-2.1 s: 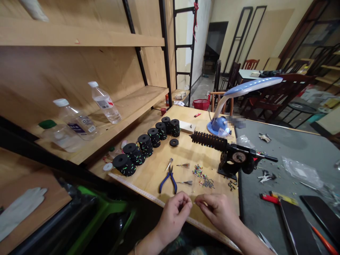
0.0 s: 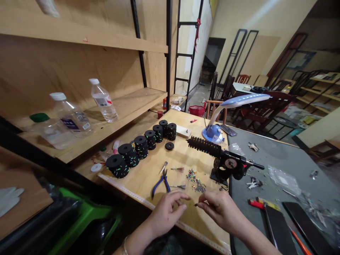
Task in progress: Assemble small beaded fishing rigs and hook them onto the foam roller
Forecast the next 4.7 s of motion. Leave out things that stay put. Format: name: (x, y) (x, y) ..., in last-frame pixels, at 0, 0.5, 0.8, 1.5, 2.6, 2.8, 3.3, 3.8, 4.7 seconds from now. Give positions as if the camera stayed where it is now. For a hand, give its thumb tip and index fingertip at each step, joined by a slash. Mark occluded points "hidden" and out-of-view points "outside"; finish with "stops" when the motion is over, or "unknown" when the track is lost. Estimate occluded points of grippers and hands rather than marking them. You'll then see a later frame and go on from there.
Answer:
thin beaded fishing line rig: (195, 205) (203, 206) (204, 208) (201, 208) (207, 201) stops
left hand: (186, 206)/(191, 201) (206, 210)/(205, 211) (208, 212)/(204, 212) (204, 214)/(199, 211) (207, 202)/(203, 205) (208, 203)/(202, 205) (205, 204)/(203, 206) (206, 202)/(202, 207) (205, 199)/(202, 206)
right hand: (199, 202)/(201, 208) (202, 201)/(209, 211) (203, 201)/(210, 211) (203, 201)/(209, 210) (211, 198)/(212, 204) stops

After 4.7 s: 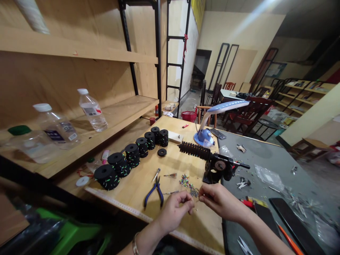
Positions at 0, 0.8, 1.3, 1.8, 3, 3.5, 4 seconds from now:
right hand: (201, 198)/(203, 204) (209, 202)/(205, 202) (202, 200)/(199, 204) (200, 195)/(198, 201) (235, 182)/(228, 175) (248, 171)/(240, 162) (238, 172)/(230, 170)

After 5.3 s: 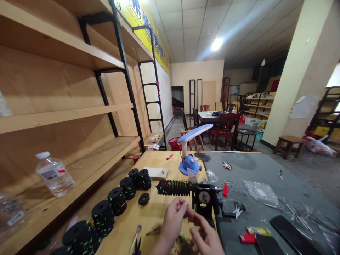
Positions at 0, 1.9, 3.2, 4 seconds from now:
thin beaded fishing line rig: (188, 208) (183, 200) (188, 183) (187, 195)
left hand: (188, 200)/(187, 208) (185, 191)/(187, 187) (186, 182)/(187, 187) (186, 187)/(187, 182)
right hand: (193, 228)/(190, 214) (182, 203)/(185, 213) (189, 182)/(191, 189) (188, 193)/(191, 202)

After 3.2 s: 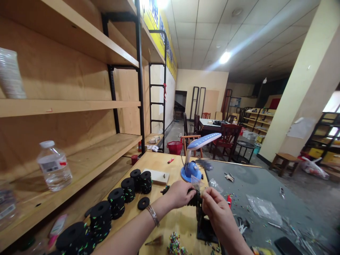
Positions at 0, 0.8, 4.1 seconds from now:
thin beaded fishing line rig: (202, 193) (201, 206) (195, 209)
left hand: (195, 191)/(195, 196) (195, 196)/(195, 191) (200, 201)/(195, 193)
right hand: (204, 193)/(203, 200) (203, 205)/(203, 214) (193, 213)/(190, 214)

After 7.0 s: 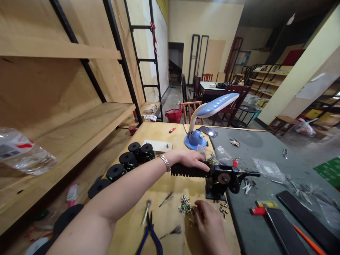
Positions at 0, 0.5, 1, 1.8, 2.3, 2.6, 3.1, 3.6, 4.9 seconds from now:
right hand: (197, 206)/(194, 206) (193, 195)/(189, 199) (194, 196)/(190, 200) (212, 179)/(210, 181) (211, 178)/(210, 179) (212, 178)/(210, 179) (211, 178)/(208, 177) (209, 178)/(207, 176) (210, 182)/(207, 180)

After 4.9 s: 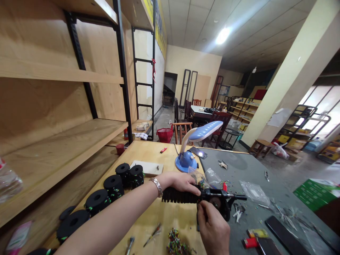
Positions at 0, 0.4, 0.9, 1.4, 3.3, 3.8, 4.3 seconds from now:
black ribbed foam roller on a crank winder: (180, 196) (180, 196) (178, 198) (183, 195) (179, 187) stops
left hand: (201, 196)/(193, 195) (202, 197)/(193, 193) (200, 203)/(197, 192) (200, 206)/(198, 189) unknown
right hand: (201, 208)/(198, 206) (199, 206)/(195, 204) (198, 208)/(193, 205) (210, 205)/(210, 198) unknown

